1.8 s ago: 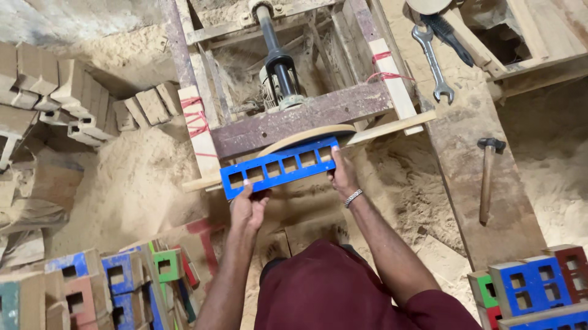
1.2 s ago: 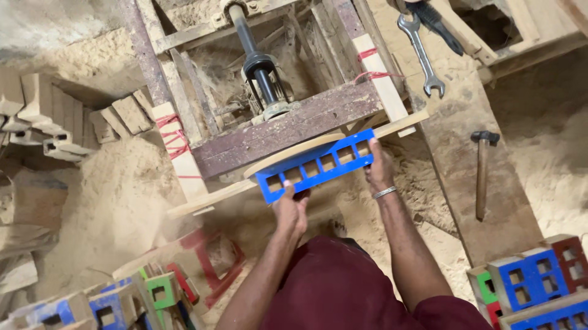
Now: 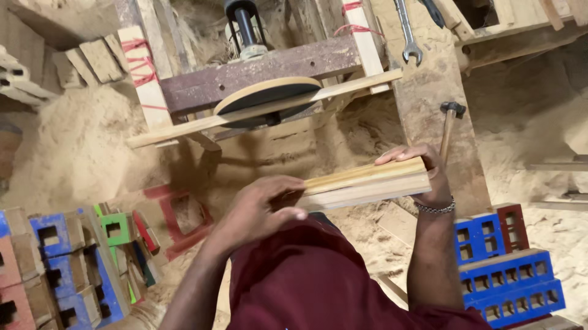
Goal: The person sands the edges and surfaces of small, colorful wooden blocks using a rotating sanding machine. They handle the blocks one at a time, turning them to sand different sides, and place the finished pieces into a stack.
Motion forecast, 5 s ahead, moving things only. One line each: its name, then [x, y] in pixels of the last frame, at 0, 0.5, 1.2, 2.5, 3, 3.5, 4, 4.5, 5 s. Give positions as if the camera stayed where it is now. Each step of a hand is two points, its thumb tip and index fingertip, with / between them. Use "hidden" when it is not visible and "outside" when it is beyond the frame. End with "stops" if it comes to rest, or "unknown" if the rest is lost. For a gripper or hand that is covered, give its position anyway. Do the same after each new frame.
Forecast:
blue-faced wooden block with six square holes: [354, 186] [340, 192] [288, 173] [317, 156] [338, 140] [296, 175] [272, 169] [288, 163] [317, 157]
left hand: [296, 218]/[297, 189] [316, 226]/[310, 177] [268, 147]/[282, 147] [304, 131]/[309, 133] [328, 116]/[330, 123] [282, 155]/[289, 156] [255, 141]/[264, 145] [272, 137]/[277, 144] [302, 131]/[304, 135]
right hand: [399, 178]/[402, 160] [373, 208]/[380, 168] [290, 136]/[279, 141] [319, 116]/[316, 127] [348, 109]/[339, 119] [299, 141]/[291, 141] [272, 129]/[273, 139] [291, 127]/[290, 136] [320, 121]/[318, 129]

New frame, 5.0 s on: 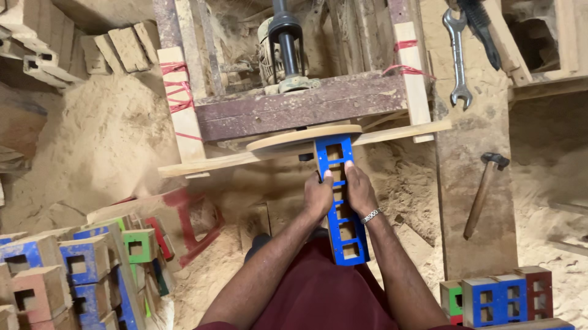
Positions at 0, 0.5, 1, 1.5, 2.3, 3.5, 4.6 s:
blue-faced wooden block with six square holes: [342, 200] [373, 193] [316, 260] [306, 281] [331, 254] [265, 155] [387, 123]
left hand: [329, 172]/[330, 173] [363, 168]/[362, 171] [264, 233]/[283, 219] [254, 256]/[271, 241] [280, 273]/[286, 260] [239, 157]/[241, 163] [364, 128]/[366, 139]
right hand: [349, 164]/[345, 167] [384, 157]/[367, 165] [411, 320]/[386, 246] [351, 296]/[362, 249] [397, 257]/[412, 235] [331, 143]/[320, 146] [448, 111]/[431, 110]

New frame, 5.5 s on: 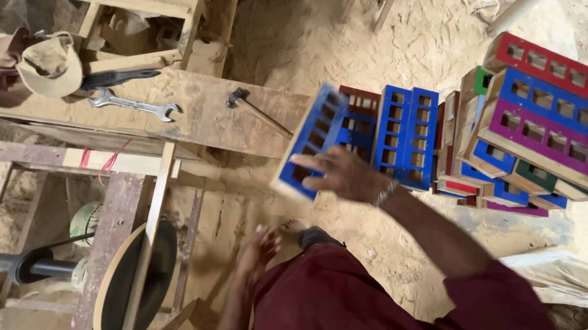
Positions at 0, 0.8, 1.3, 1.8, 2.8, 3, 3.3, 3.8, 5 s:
blue-faced wooden block with six square holes: [311, 142] [359, 120] stops
blue-faced wooden block with six square holes: hidden outside [522, 98] [453, 107] [252, 280] [247, 292] [213, 305] outside [189, 271]
left hand: [262, 230]/[267, 229] [234, 263]/[241, 267] [246, 259]/[251, 265] [287, 232]/[272, 219] outside/[263, 323] outside outside outside [193, 312]/[203, 298]
right hand: [319, 176]/[313, 184] [360, 136]/[356, 128] unknown

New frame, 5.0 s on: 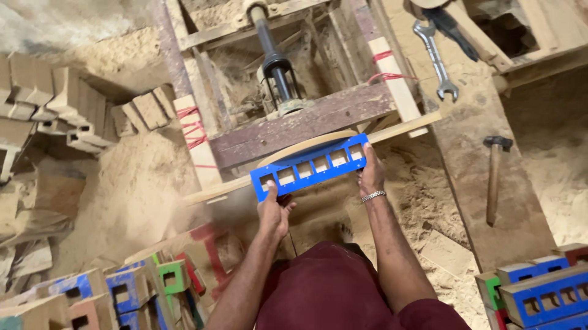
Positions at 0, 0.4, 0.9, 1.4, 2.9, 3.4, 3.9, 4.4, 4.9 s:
blue-faced wooden block with six square holes: [311, 167] [342, 155] [382, 143] [392, 195] [302, 171] [340, 160] [373, 146] [397, 173] [362, 238]
left hand: [270, 182]/[279, 184] [301, 170]/[308, 173] [343, 157]/[347, 161] [339, 218]/[335, 202] [262, 187]/[270, 187] [299, 174]/[305, 175] [334, 160]/[338, 160] [342, 197]/[346, 193] [349, 247]/[346, 217]
right hand: [368, 144]/[359, 154] [400, 131]/[391, 146] [440, 122]/[430, 133] [476, 187]/[447, 171] [361, 148]/[352, 151] [398, 136]/[386, 145] [434, 124]/[423, 139] [465, 169]/[461, 165] [376, 239]/[377, 212]

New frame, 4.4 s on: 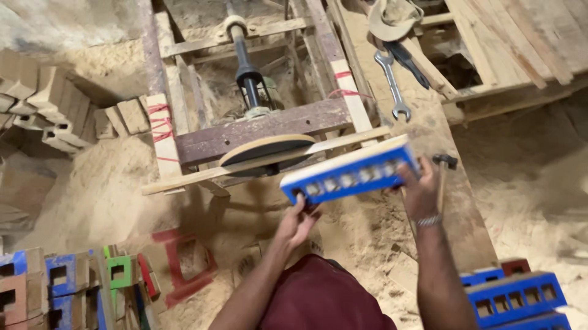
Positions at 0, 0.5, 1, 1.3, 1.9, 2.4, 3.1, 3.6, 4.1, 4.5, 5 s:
blue-faced wooden block with six square holes: [349, 172] [303, 225] [278, 217] [267, 216] [296, 211] [325, 205] [313, 225] [274, 215] [285, 215] [304, 214] [330, 199]
left hand: [301, 196]/[308, 194] [291, 234]/[295, 208] [261, 196]/[273, 201] [254, 194]/[262, 200] [285, 190]/[293, 194] [312, 185]/[317, 187] [301, 239]/[299, 212] [258, 196]/[268, 200] [270, 194]/[278, 200] [289, 192]/[292, 197] [315, 179]/[314, 185]
right hand: [402, 164]/[402, 163] [311, 222]/[318, 200] [279, 184]/[274, 195] [266, 180]/[268, 187] [297, 176]/[296, 185] [325, 171]/[322, 180] [320, 228]/[321, 212] [275, 183]/[273, 193] [287, 182]/[286, 190] [307, 181]/[304, 187] [334, 168]/[329, 176]

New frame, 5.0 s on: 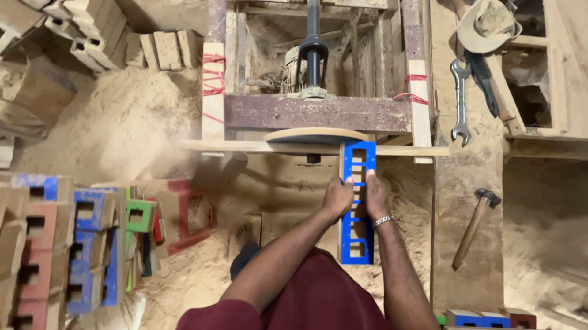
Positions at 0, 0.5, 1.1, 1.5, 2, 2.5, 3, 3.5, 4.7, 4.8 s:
blue-faced wooden block with six square holes: [357, 202] [322, 229] [266, 160] [249, 150] [267, 154] [300, 159] [329, 157] [358, 152] [276, 162] [270, 156]
left hand: [350, 178]/[345, 182] [293, 213]/[297, 206] [230, 163]/[232, 160] [215, 153]/[219, 149] [232, 158]/[236, 153] [266, 161]/[266, 157] [297, 158]/[298, 157] [326, 154]/[324, 152] [235, 165]/[244, 163] [232, 159]/[239, 157]
right hand: [372, 173]/[360, 178] [327, 215]/[335, 195] [329, 161]/[314, 176] [311, 149]/[298, 164] [331, 152]/[318, 163] [364, 159]/[356, 158] [394, 156]/[381, 156] [423, 151]/[404, 158] [340, 162]/[326, 175] [332, 154]/[319, 170]

